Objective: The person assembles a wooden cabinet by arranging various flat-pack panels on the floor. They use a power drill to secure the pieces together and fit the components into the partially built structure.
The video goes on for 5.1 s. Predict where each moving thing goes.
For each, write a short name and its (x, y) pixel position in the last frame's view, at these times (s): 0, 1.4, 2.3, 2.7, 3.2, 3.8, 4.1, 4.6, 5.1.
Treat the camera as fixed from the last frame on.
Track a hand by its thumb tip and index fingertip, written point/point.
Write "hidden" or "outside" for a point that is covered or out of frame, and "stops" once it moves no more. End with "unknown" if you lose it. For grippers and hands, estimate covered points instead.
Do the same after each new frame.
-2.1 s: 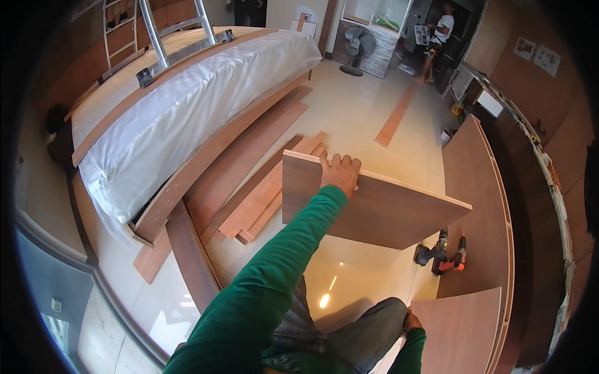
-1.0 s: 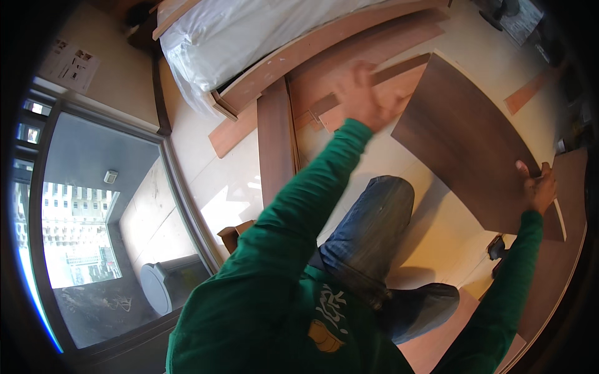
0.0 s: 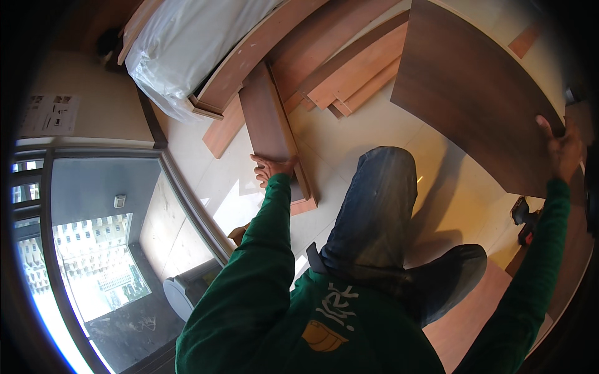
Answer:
large dark brown wooden panel: (473, 101) (481, 107) (480, 110) (480, 106) (481, 107) (487, 113) (477, 108) (473, 107) (487, 101)
short dark brown board: (271, 133) (364, 50) (373, 54) (373, 54) (373, 54) hidden hidden hidden hidden
short dark brown board: hidden (260, 113) (260, 113) (269, 135) (302, 104) (369, 34) (371, 39) (361, 54) (361, 54)
long light reddish wooden plank: hidden hidden hidden hidden (269, 111) (269, 111) (269, 111) (269, 111) (283, 133)
left hand: (297, 161)/(251, 158) (371, 82)/(349, 43) (312, 117)/(268, 106) (295, 154)/(256, 149) (318, 150)/(280, 120) (369, 76)/(352, 37) (383, 70)/(362, 33) (296, 117)/(254, 118) (302, 150)/(263, 141)
right hand: (542, 118)/(565, 116) (540, 143)/(565, 142) (545, 143)/(567, 145) (542, 133)/(567, 134) (539, 141)/(565, 143) (534, 157)/(562, 163) (535, 153)/(563, 158) (542, 145)/(565, 147) (538, 139)/(564, 142)

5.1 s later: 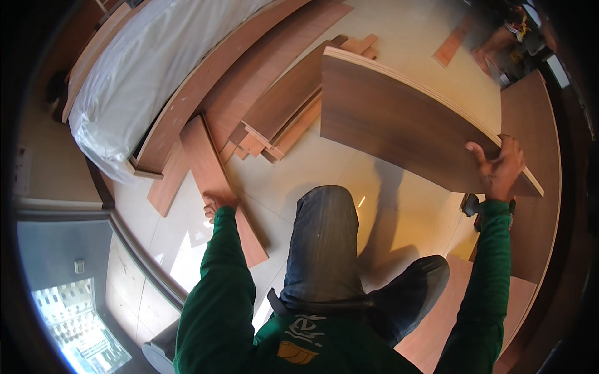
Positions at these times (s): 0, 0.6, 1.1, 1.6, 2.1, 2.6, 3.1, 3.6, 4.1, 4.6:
large dark brown wooden panel: (415, 122) (421, 131) (428, 138) (446, 152) (453, 157) (449, 157) (438, 150) (430, 161) (429, 154) (449, 136)
long light reddish wooden plank: (219, 190) (219, 220) (231, 222) (456, 200) (510, 124) (482, 106) (507, 132) (476, 137) (456, 107) (476, 101)
left hand: (240, 199)/(202, 196) (237, 228)/(202, 219) (250, 250)/(216, 233) (267, 213)/(231, 159) (371, 125)/(402, 61) (402, 114)/(435, 66) (402, 122)/(437, 76) (428, 141)/(474, 116) (457, 151)/(489, 125) (465, 54)/(459, 22)
right hand: (471, 144)/(500, 138) (466, 139)/(494, 136) (464, 136)/(491, 136) (500, 135)/(504, 117) (533, 138)/(527, 123) (505, 123)/(525, 135) (539, 180)/(540, 198) (532, 190)/(521, 176) (541, 186)/(533, 173) (548, 180)/(541, 170)

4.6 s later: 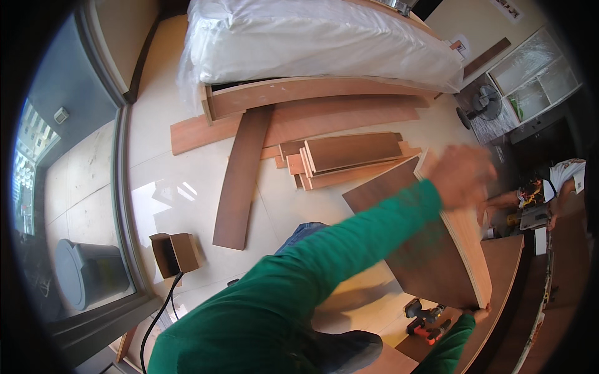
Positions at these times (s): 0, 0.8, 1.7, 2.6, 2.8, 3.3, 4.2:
large dark brown wooden panel: (426, 245) (399, 243) (400, 252) (396, 254) (400, 251) (388, 247) (381, 241)
long light reddish wooden plank: (461, 229) (450, 223) (442, 230) (446, 224) (445, 222) (438, 224) (434, 222)
left hand: (480, 192)/(487, 174) (418, 130)/(421, 143) (408, 120)/(403, 143) (424, 131)/(430, 148) (424, 130)/(429, 145) (415, 130)/(415, 143) (431, 137)/(423, 146)
right hand: (491, 304)/(488, 296) (492, 305)/(488, 298) (492, 287)/(483, 296) (495, 287)/(482, 296) (494, 285)/(483, 299) (490, 288)/(482, 296) (493, 290)/(485, 300)

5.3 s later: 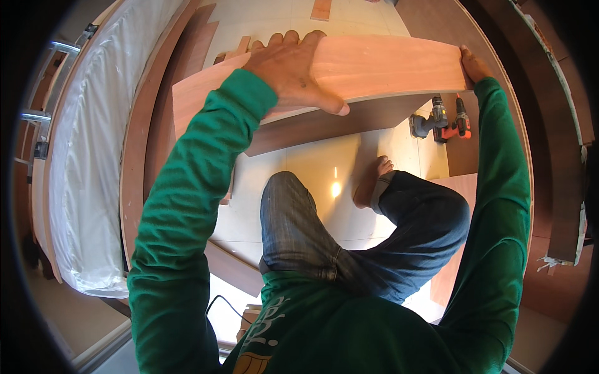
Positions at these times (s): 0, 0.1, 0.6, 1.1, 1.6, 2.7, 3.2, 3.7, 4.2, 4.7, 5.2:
large dark brown wooden panel: (328, 126) (331, 123) (336, 117) (330, 115) (329, 117) (344, 121) (281, 108) (334, 107) (372, 114) (379, 114) (364, 108)
long light reddish wooden plank: (323, 70) (324, 68) (334, 66) (331, 65) (334, 63) (341, 73) (294, 58) (321, 64) (360, 72) (363, 72) (351, 61)
left hand: (334, 110)/(315, 39) (332, 108)/(315, 38) (335, 108)/(309, 29) (330, 113)/(307, 29) (313, 106)/(309, 34) (320, 113)/(302, 31) (454, 14)/outside (141, 98)/(161, 114) (161, 98)/(175, 106) (155, 94)/(176, 91) (155, 83)/(176, 85)
right hand: (462, 44)/(465, 55) (461, 43)/(463, 52) (469, 40)/(472, 52) (463, 37)/(462, 45) (454, 42)/(455, 49) (458, 49)/(443, 53) (458, 39)/(445, 44) (454, 45)/(442, 50) (452, 49)/(446, 63) (448, 43)/(451, 66) (453, 42)/(453, 67)

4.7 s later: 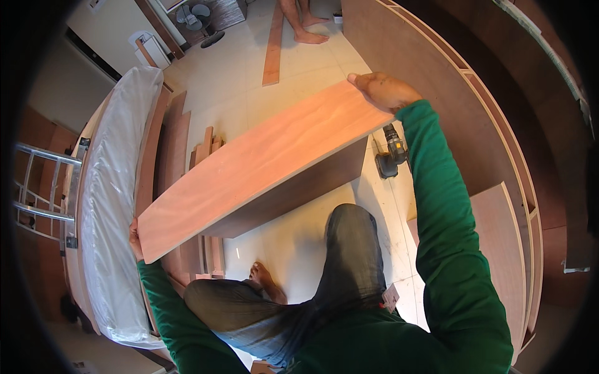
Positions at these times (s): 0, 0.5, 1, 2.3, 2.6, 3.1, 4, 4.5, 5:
large dark brown wooden panel: (295, 194) (287, 190) (285, 200) (281, 207) (290, 204) (274, 216) (276, 214) hidden hidden
long light reddish wooden plank: (262, 164) (249, 157) (257, 167) (256, 175) (259, 177) (237, 191) (241, 189) (247, 189) (254, 187)
left hand: (134, 217)/(148, 211) (134, 207)/(148, 205) (137, 212)/(149, 211) (136, 214)/(150, 214) (139, 218)/(153, 224) (142, 222)/(149, 229) (145, 218)/(151, 227) (146, 221)/(152, 230) (140, 225)/(151, 225)
right hand: (351, 75)/(368, 99) (359, 69)/(374, 96) (376, 84)/(372, 95) (376, 84)/(381, 100) (380, 85)/(377, 101) (389, 83)/(393, 102) (382, 80)/(390, 98) (382, 83)/(395, 102) (376, 85)/(388, 104)

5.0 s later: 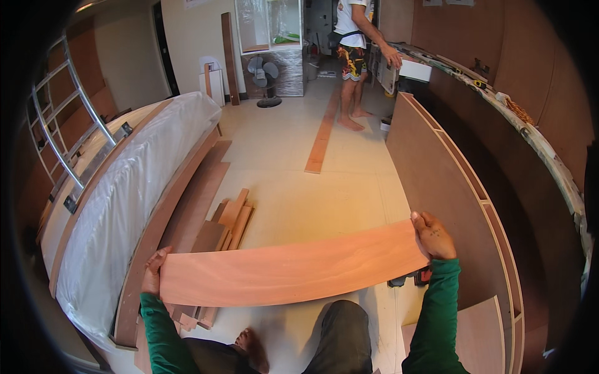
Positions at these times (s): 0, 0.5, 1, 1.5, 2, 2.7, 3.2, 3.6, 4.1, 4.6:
long light reddish wooden plank: (299, 271) (302, 269) (301, 268) (301, 271) (300, 270) (300, 273) (299, 288) (301, 300) (303, 304) (304, 296)
left hand: (162, 251)/(171, 256) (162, 248)/(172, 252) (164, 248)/(173, 253) (165, 250)/(174, 254) (165, 248)/(174, 253) (167, 251)/(175, 257) (161, 270)/(171, 266) (163, 280)/(170, 276) (159, 282)/(158, 278) (159, 274)/(155, 272)
right hand: (418, 213)/(422, 230) (415, 213)/(417, 231) (418, 213)/(418, 233) (419, 215)/(418, 233) (418, 214)/(418, 233) (421, 223)/(419, 237) (425, 242)/(424, 258) (428, 251)/(430, 268) (434, 248)/(434, 251) (431, 247)/(434, 244)

